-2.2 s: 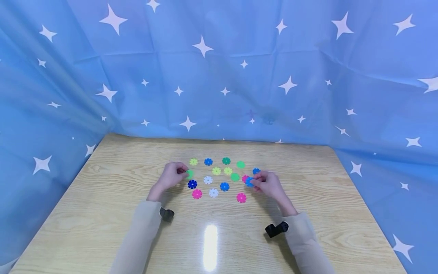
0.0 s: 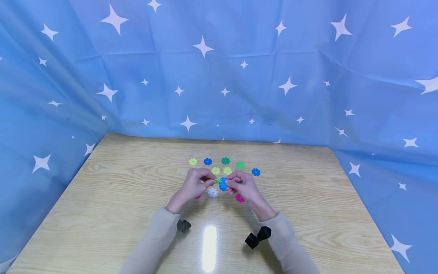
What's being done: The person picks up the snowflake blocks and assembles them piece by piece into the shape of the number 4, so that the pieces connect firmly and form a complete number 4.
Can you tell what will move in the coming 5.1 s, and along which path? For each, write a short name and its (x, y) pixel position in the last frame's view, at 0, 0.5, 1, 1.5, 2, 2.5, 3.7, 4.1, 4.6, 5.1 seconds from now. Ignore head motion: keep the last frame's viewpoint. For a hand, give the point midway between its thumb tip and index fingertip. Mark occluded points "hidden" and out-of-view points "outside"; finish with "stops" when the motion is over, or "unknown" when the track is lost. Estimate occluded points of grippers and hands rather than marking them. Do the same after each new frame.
light green snowflake block: (218, 180) (213, 171) (207, 167) (207, 169) (209, 169) (211, 170) (214, 174) (214, 171) (208, 168) (201, 167)
blue snowflake block: (223, 181) (220, 173) (214, 168) (214, 169) (215, 170) (218, 171) (221, 175) (221, 172) (217, 169) (209, 168)
pink snowflake block: (240, 198) (240, 198) (240, 197) (241, 197) (239, 187) (233, 175) (229, 175) (229, 172) (225, 169) (218, 168)
left hand: (222, 182) (217, 173) (211, 169) (211, 170) (212, 170) (214, 171) (218, 175) (218, 171) (223, 173) (221, 171)
right hand: (232, 181) (235, 175) (244, 196) (246, 198) (246, 186) (242, 175) (237, 175) (237, 171) (233, 168) (235, 166)

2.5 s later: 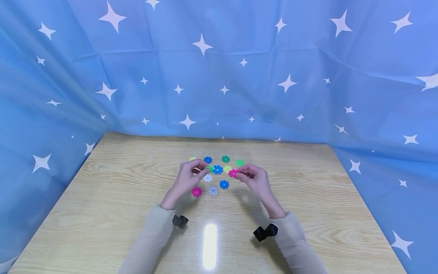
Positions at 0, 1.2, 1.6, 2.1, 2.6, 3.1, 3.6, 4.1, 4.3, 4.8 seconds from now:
light green snowflake block: (211, 169) (215, 172) (214, 169) (208, 167) (201, 165) (195, 163) stops
blue snowflake block: (218, 170) (221, 174) (221, 171) (217, 167) (209, 167) (204, 164) stops
pink snowflake block: (233, 174) (229, 174) (229, 171) (225, 167) (218, 167) (214, 164) stops
blue snowflake block: (256, 170) (256, 170) (256, 170) (256, 170) (256, 170) (256, 170) (256, 169) (257, 170) (255, 169) (243, 172)
left hand: (214, 169) (218, 174) (218, 169) (223, 171) (222, 170) (217, 167) stops
right hand: (242, 173) (237, 174) (237, 170) (233, 166) (235, 165) (260, 168) (262, 169) (265, 168) (263, 167) (249, 170)

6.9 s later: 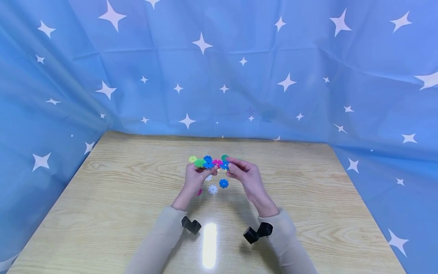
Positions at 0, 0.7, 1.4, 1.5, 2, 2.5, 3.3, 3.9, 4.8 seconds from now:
light green snowflake block: (199, 163) (185, 159) (185, 159) (185, 159) (186, 160) (186, 159) (188, 160) (191, 162) (192, 162)
blue snowflake block: (209, 164) (195, 159) (194, 159) (194, 159) (196, 159) (196, 159) (197, 159) (200, 161) (202, 163)
pink snowflake block: (217, 164) (203, 158) (202, 158) (202, 158) (204, 158) (204, 157) (205, 159) (208, 161) (210, 163)
blue snowflake block: (225, 165) (213, 158) (212, 158) (212, 158) (213, 159) (214, 159) (214, 159) (217, 162) (219, 163)
pink snowflake block: hidden (245, 176) (247, 177) (247, 177) (247, 177) (247, 176) (236, 170) (228, 164) (228, 164)
left hand: (221, 167) (209, 161) (208, 161) (208, 161) (209, 161) (209, 161) (210, 162) (214, 164) (215, 167)
right hand: (234, 163) (250, 175) (255, 178) (254, 178) (254, 178) (254, 178) (244, 171) (236, 165) (234, 165)

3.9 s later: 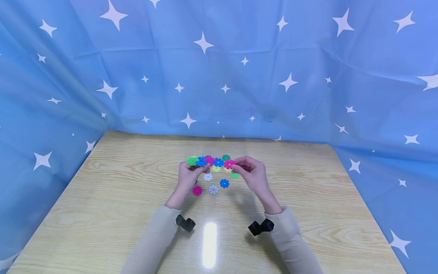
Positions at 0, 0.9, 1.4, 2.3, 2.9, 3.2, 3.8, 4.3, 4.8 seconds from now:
light green snowflake block: (192, 161) (193, 162) (193, 160) (179, 159) (171, 157) stops
blue snowflake block: (201, 161) (203, 163) (202, 160) (188, 160) (180, 158) stops
pink snowflake block: (209, 161) (211, 163) (211, 159) (196, 159) (188, 157) stops
blue snowflake block: (218, 162) (220, 163) (219, 161) (205, 160) (197, 158) stops
pink snowflake block: (229, 164) (229, 164) (228, 161) (215, 160) (206, 158) stops
blue snowflake block: (224, 183) (224, 183) (224, 183) (224, 183) (224, 183) (224, 182) (225, 183) (224, 178) (222, 166)
right hand: (237, 165) (235, 165) (236, 162) (225, 162) (230, 181) (229, 184) (230, 186) (231, 177) (230, 163)

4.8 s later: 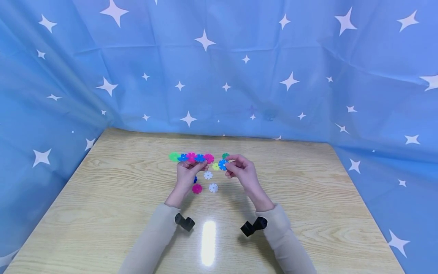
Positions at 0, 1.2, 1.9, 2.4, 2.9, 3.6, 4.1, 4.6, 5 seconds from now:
pink snowflake block: (209, 158) (210, 160) (212, 164) (211, 158) (210, 157) (213, 153) (213, 154) (210, 150) (209, 149)
blue snowflake block: (223, 164) (219, 163) (220, 165) (220, 157) (219, 156) (223, 152) (222, 154) (219, 150) (219, 150)
left hand: (211, 162) (213, 164) (215, 166) (214, 161) (213, 160) (217, 156) (217, 155) (215, 152) (216, 151)
right hand: (231, 162) (227, 160) (227, 161) (227, 157) (225, 154) (230, 152) (229, 154) (226, 151) (225, 151)

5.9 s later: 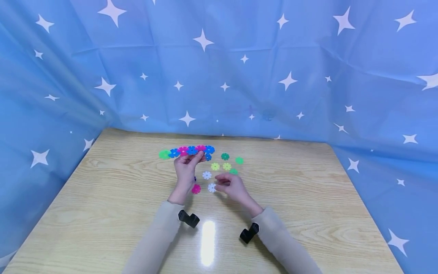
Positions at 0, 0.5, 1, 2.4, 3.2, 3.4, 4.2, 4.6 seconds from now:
light green snowflake block: (164, 155) (165, 155) (166, 156) (166, 157) (166, 155) (167, 154) (172, 145) (190, 122)
blue snowflake block: (174, 153) (174, 154) (176, 155) (176, 156) (176, 154) (177, 154) (180, 148) (195, 130)
pink snowflake block: (183, 151) (183, 152) (185, 153) (185, 154) (185, 154) (186, 153) (189, 149) (200, 138)
blue snowflake block: (192, 151) (192, 151) (193, 153) (193, 154) (194, 154) (195, 154) (197, 152) (205, 145)
pink snowflake block: (201, 149) (201, 151) (202, 152) (202, 153) (202, 153) (203, 154) (206, 154) (209, 151)
blue snowflake block: (209, 150) (210, 151) (211, 153) (210, 154) (210, 156) (211, 156) (213, 158) (212, 160)
white snowflake block: (212, 188) (212, 187) (212, 187) (224, 159) (221, 156) (221, 156) (220, 160) (216, 166)
right hand: (220, 183) (216, 187) (216, 189) (234, 159) (230, 156) (229, 156) (227, 162) (221, 169)

